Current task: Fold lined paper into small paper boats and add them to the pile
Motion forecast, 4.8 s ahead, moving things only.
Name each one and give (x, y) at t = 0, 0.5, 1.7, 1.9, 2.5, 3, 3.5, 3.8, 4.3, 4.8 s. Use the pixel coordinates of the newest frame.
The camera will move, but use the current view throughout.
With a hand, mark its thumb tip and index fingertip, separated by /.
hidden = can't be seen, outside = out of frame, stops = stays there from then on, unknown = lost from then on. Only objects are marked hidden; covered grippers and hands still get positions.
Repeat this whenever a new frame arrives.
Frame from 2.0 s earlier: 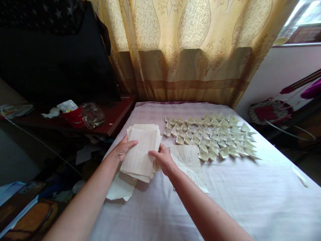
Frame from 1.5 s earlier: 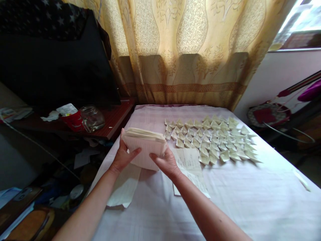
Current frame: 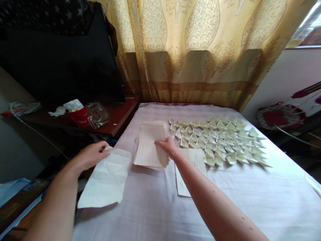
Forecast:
stack of lined paper: (151, 145) (149, 162) (144, 157) stops
creased paper sheet: (106, 178) (127, 153) (144, 155) (145, 156) (143, 154) stops
left hand: (111, 154)/(109, 154) (125, 130)/(125, 125) (152, 147)/(154, 143) (154, 152)/(156, 143) (154, 151)/(155, 142) (157, 150)/(157, 145) (154, 156)/(153, 146) (152, 153)/(151, 145) (150, 152)/(153, 147) (150, 154)/(154, 147)
right hand: (155, 143)/(157, 140) (146, 151)/(148, 147) (146, 175)/(143, 161) (146, 182)/(145, 167) (161, 189)/(158, 175) (210, 176)/(207, 174) (207, 177)/(204, 175) (210, 175)/(204, 171) (160, 143)/(157, 140) (157, 143)/(156, 143)

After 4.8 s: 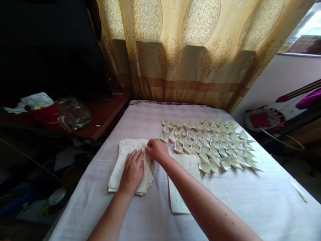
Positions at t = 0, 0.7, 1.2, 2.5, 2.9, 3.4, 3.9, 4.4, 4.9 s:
lined paper sheet with handwriting: (186, 179) (186, 179) (186, 179) (185, 182) (191, 195) (189, 193) stops
left hand: (141, 161)/(145, 153) (140, 162)/(144, 154) (144, 161)/(144, 154) (162, 203)/(175, 186) (176, 196)/(174, 198) (194, 215)/(198, 199) (196, 221)/(198, 196) (195, 219)/(198, 196) (194, 218)/(197, 196)
right hand: (149, 148)/(148, 147) (146, 147)/(143, 145) (150, 144)/(147, 144) (205, 200)/(196, 195) (211, 200)/(214, 213) (207, 199)/(204, 199) (206, 197)/(204, 202) stops

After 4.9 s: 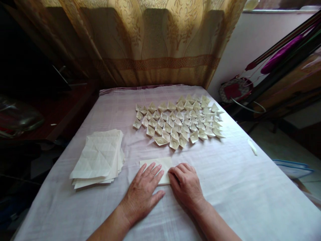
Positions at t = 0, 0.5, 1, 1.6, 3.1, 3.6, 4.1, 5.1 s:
left hand: (162, 191)/(165, 173) (161, 190)/(164, 173) (160, 188)/(164, 172) (165, 184)/(165, 172) (143, 185)/(145, 187) (150, 190)/(151, 184) (144, 187)/(153, 184) (158, 189)/(162, 176)
right hand: (172, 172)/(169, 176) (171, 172)/(169, 175) (164, 179)/(169, 175) (174, 178)/(175, 175) (170, 186)/(164, 186) (162, 180)/(159, 186) (173, 187)/(166, 187) (165, 167)/(169, 174)

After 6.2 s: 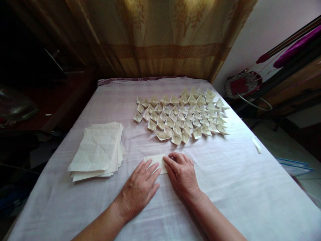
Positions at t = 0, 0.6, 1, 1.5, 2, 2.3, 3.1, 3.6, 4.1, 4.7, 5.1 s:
left hand: (157, 183)/(162, 171) (158, 183)/(162, 171) (158, 183)/(162, 170) (158, 186)/(163, 173) (146, 189)/(152, 176) (143, 191)/(148, 178) (144, 189)/(148, 178) (143, 188)/(148, 177) (144, 190)/(148, 178) (145, 188)/(149, 177) (153, 182)/(153, 177)
right hand: (168, 163)/(164, 158) (167, 162)/(163, 158) (165, 164)/(163, 158) (169, 166)/(164, 157) (168, 166)/(164, 158) (168, 167)/(165, 157) (160, 173)/(162, 153) (168, 184)/(165, 167) (163, 167)/(163, 153) (166, 177)/(165, 163) (163, 180)/(160, 166)

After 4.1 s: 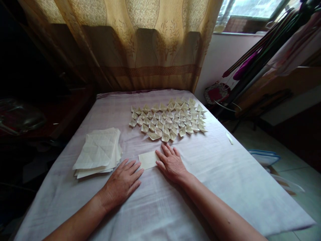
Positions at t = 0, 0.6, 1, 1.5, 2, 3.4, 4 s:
left hand: (140, 182)/(143, 172) (141, 179)/(144, 172) (147, 174)/(148, 171) (143, 173)/(143, 160) (148, 166)/(145, 153) (141, 168)/(147, 165) (141, 164)/(148, 162)
right hand: (156, 162)/(156, 152) (159, 170)/(157, 159) (156, 173)/(153, 162) (157, 172)/(154, 161) (161, 167)/(159, 158) (157, 167)/(152, 165) (158, 165)/(154, 163)

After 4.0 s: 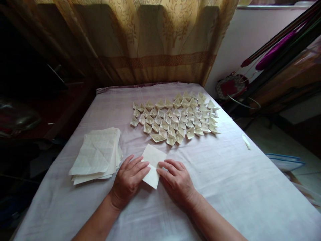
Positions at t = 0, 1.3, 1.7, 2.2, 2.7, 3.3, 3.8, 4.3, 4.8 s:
left hand: (142, 172)/(151, 169) (146, 173)/(148, 168) (147, 174)/(149, 172) (147, 174)/(150, 170) (147, 173)/(150, 170) (147, 174)/(149, 170) (147, 174)/(149, 170) (147, 173)/(150, 170) (149, 184)/(154, 173)
right hand: (162, 173)/(157, 170) (164, 176)/(156, 171) (163, 179)/(156, 173) stops

